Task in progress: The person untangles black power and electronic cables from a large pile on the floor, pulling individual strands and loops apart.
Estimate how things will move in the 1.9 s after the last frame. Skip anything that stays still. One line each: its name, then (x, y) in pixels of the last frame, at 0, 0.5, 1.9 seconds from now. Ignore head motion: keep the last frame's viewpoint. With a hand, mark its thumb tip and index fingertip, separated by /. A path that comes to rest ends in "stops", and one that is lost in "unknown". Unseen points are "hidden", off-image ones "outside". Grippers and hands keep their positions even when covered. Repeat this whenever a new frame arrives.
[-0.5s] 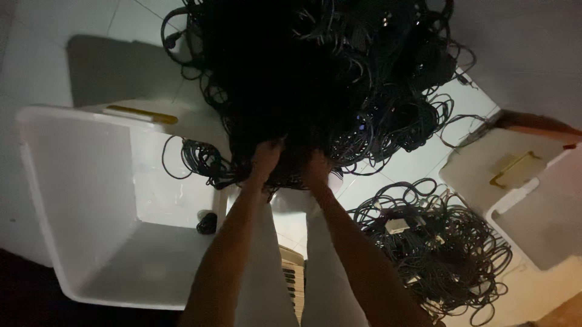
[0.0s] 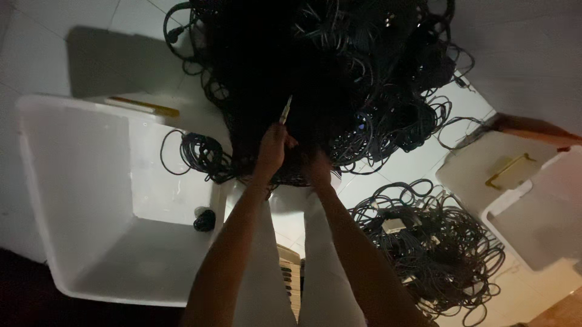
black cable with metal jack plug: (284, 116) (281, 131) (330, 238)
left hand: (283, 129)/(284, 140) (270, 149)/(281, 159) (328, 258)/(333, 248)
right hand: (304, 157)/(315, 148) (291, 179)/(303, 160) (328, 260)/(327, 259)

